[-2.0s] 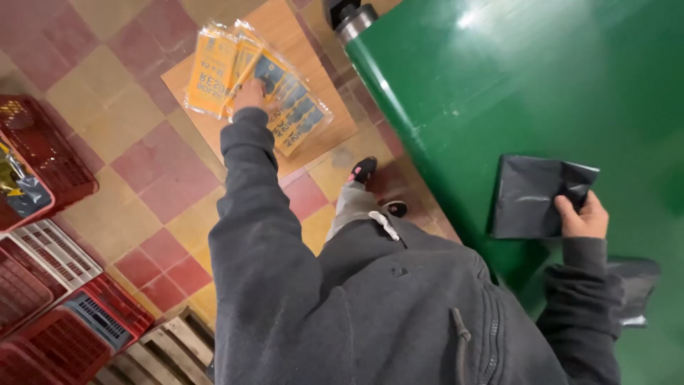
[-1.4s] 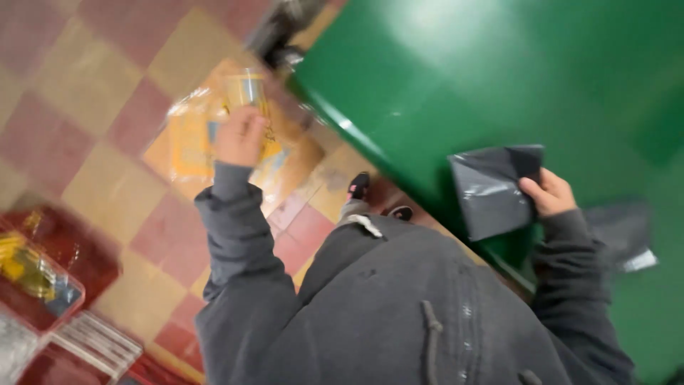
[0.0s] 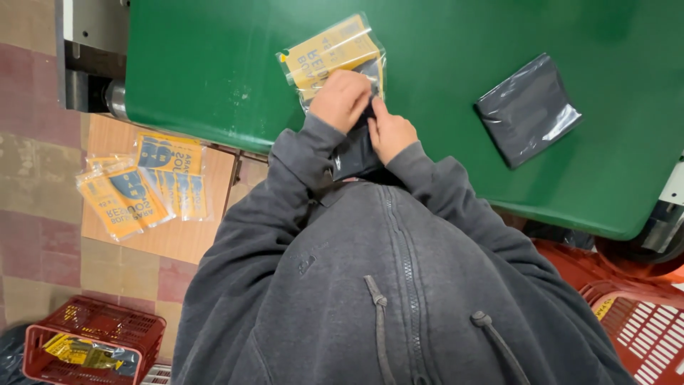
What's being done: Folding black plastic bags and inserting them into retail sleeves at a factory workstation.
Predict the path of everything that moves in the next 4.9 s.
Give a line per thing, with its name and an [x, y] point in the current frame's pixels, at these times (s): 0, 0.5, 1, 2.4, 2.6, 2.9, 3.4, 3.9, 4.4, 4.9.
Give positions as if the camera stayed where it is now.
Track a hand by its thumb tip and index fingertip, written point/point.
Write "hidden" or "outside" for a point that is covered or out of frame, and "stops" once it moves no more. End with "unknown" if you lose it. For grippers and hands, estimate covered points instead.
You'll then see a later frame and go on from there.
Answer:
folded black plastic bag: [356, 150] [360, 150] [327, 162] hidden [304, 20] [282, 31] stops
folded black plastic bag: [528, 110] [528, 110] [528, 110] [528, 110] [528, 110] [491, 88] [471, 93] [499, 134] [446, 124] [414, 119]
yellow printed clear sleeve: [331, 62] [348, 92] [323, 149] hidden [304, 20] [282, 31] stops
yellow printed clear sleeve: [126, 198] [126, 198] [126, 198] [111, 160] [112, 169] [40, 143] [414, 31] [409, 43] [432, 33] [448, 32]
left hand: [367, 96]/[369, 87] [327, 122]/[313, 129] [324, 195]/[316, 192] [155, 163]/[148, 171] [139, 173]/[140, 177] [55, 150]/[56, 149] [411, 78]/[412, 73] [411, 95]/[402, 87] [430, 92]/[428, 69] [440, 93]/[442, 89]
right hand: [373, 123]/[377, 98] [389, 116]/[400, 118] [403, 169]/[399, 163] unknown

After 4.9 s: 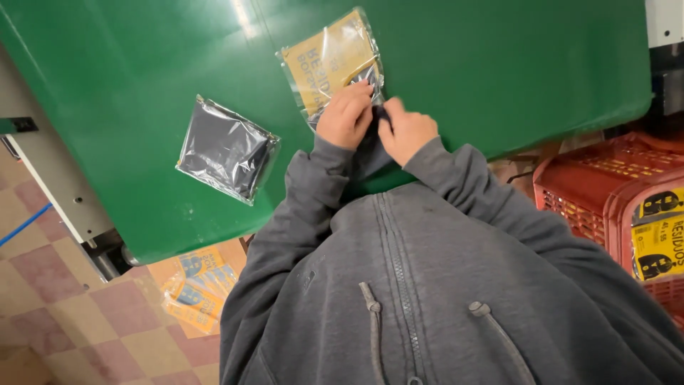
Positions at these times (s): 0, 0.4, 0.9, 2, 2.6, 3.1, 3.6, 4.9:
folded black plastic bag: [369, 134] [362, 133] [366, 145] [176, 44] [171, 36] hidden hidden hidden
yellow printed clear sleeve: [227, 150] [227, 150] [227, 150] [227, 150] [137, 43] [229, 105] [467, 163] hidden
yellow printed clear sleeve: [331, 66] [326, 74] [334, 89] [109, 43] [99, 29] hidden hidden hidden
left hand: [372, 103]/[370, 100] [324, 138]/[309, 145] [323, 156]/[316, 163] [155, 116]/[154, 117] [170, 106]/[161, 110] [120, 59]/[187, 51] [411, 109]/[462, 51] [318, 126]/[305, 147]
right hand: [381, 126]/[390, 111] [389, 108]/[400, 100] [401, 117]/[404, 125] [212, 36]/[230, 34] [204, 27]/[224, 46] [208, 195]/[217, 189] [549, 271]/[625, 187] [545, 169]/[540, 178]

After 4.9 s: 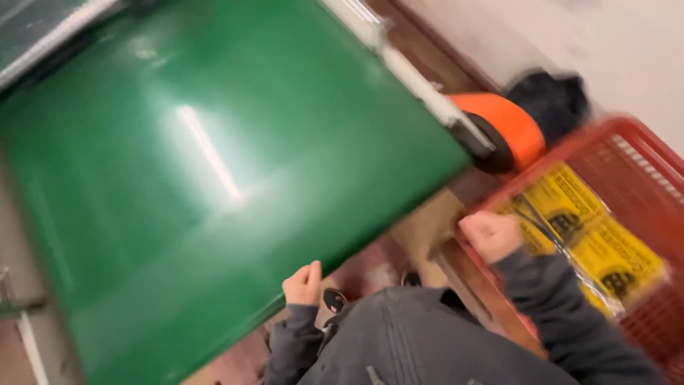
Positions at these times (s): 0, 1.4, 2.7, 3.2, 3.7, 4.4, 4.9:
black plastic bag: hidden [288, 146] [296, 165] [286, 154] [289, 157] [294, 171] [294, 167]
left hand: [315, 263]/[312, 282] [351, 241]/[327, 209] [240, 160]/[236, 163] [255, 162]/[282, 158] [246, 199]/[265, 192] [252, 178]/[274, 178] [252, 200]/[256, 197]
right hand: [468, 222]/[474, 230] [385, 165]/[407, 143] [295, 118]/[292, 101] [299, 118]/[293, 108] [337, 158]/[328, 154] [308, 132]/[309, 126] [338, 156]/[328, 153]

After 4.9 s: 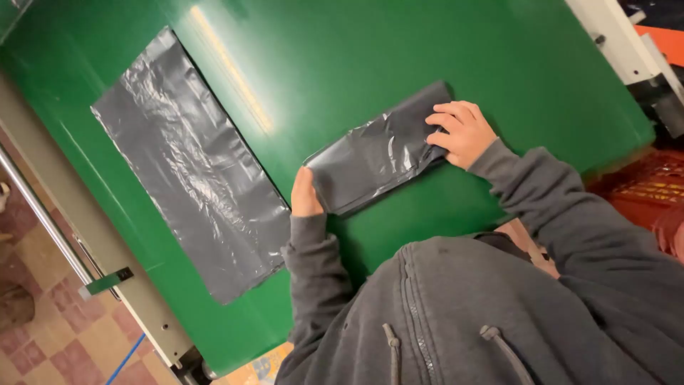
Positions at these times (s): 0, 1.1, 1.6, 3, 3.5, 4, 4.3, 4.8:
black plastic bag: [376, 150] [452, 139] [421, 131] stops
black plastic bag: [192, 166] [192, 166] [180, 241] [208, 254] [241, 190] [230, 229] [250, 240] [306, 221]
left hand: [305, 170]/[307, 162] [403, 157]/[415, 152] [347, 213]/[315, 198] [241, 246]/[234, 240] [214, 177]/[197, 175] [224, 223]/[253, 207] [264, 226]/[239, 223] [337, 244]/[311, 226]
right hand: [440, 141]/[429, 137] [472, 162]/[469, 165] [413, 181]/[411, 166] [317, 174]/[311, 162] [285, 117]/[275, 88] [321, 176]/[308, 180] [335, 203]/[322, 184] [338, 174]/[330, 139]

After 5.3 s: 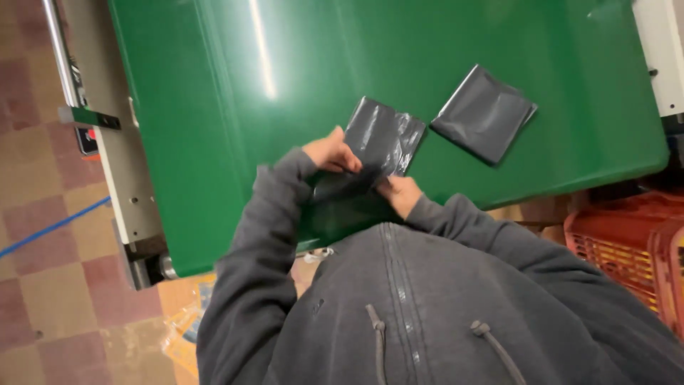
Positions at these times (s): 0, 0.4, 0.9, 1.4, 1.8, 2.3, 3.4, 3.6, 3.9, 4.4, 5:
black plastic bag: [376, 144] [374, 157] [351, 159] [357, 136] [357, 135] [378, 214] [331, 228] [326, 230] [327, 225] [309, 236] [309, 241]
yellow printed clear sleeve: hidden [188, 356] [188, 356] [195, 360] [221, 360] [182, 270] [273, 183] [269, 184] [264, 194] [263, 211] [269, 209]
left hand: [340, 136]/[352, 164] [338, 146]/[325, 148] [239, 260]/[238, 253] [218, 343]/[211, 351] [241, 343]/[239, 347] [217, 272]/[219, 270] [313, 207]/[298, 195] [301, 200]/[296, 200] [300, 210]/[297, 206] [259, 248]/[251, 253] [264, 264]/[261, 274]
right hand: [380, 185]/[377, 178] [402, 166]/[401, 161] [337, 163]/[337, 161] [337, 144]/[336, 138] [338, 142]/[336, 136] [371, 200]/[363, 192] [337, 220]/[335, 203] [323, 224]/[317, 206] [322, 221]/[318, 204] [306, 207]/[308, 206] [308, 214]/[305, 213]

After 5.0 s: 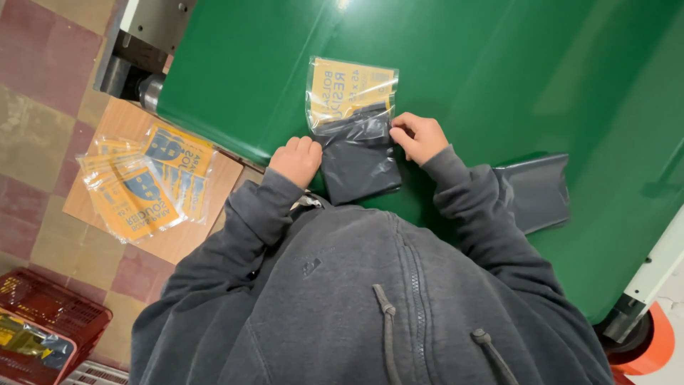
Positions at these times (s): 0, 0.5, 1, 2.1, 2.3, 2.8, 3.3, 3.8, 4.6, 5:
black plastic bag: [532, 192] [532, 192] hidden [475, 193] [431, 185] [424, 219] [361, 219] [324, 202] [320, 184] [315, 183]
black plastic bag: [358, 156] [357, 158] [346, 187] [195, 139] stops
yellow printed clear sleeve: [352, 98] [350, 135] [341, 181] [195, 139] stops
yellow printed clear sleeve: [134, 198] [134, 198] [134, 198] [101, 220] [6, 185] [331, 150] [327, 144] [322, 136] stops
left hand: [319, 147]/[310, 155] [324, 197]/[317, 190] [221, 244]/[226, 242] [89, 216]/[82, 211] [8, 185]/[3, 188] [336, 198]/[335, 172] [336, 176]/[331, 169] [346, 171]/[347, 166] [286, 169]/[272, 170] [284, 174]/[272, 176]
right hand: [396, 133]/[393, 130] [388, 160]/[393, 163] [386, 172]/[395, 191] [449, 170]/[463, 168] [431, 193]/[458, 189] [436, 229]/[446, 228] [373, 238]/[384, 227] [333, 214]/[346, 190] [358, 176]/[357, 175] [341, 179]/[352, 171]

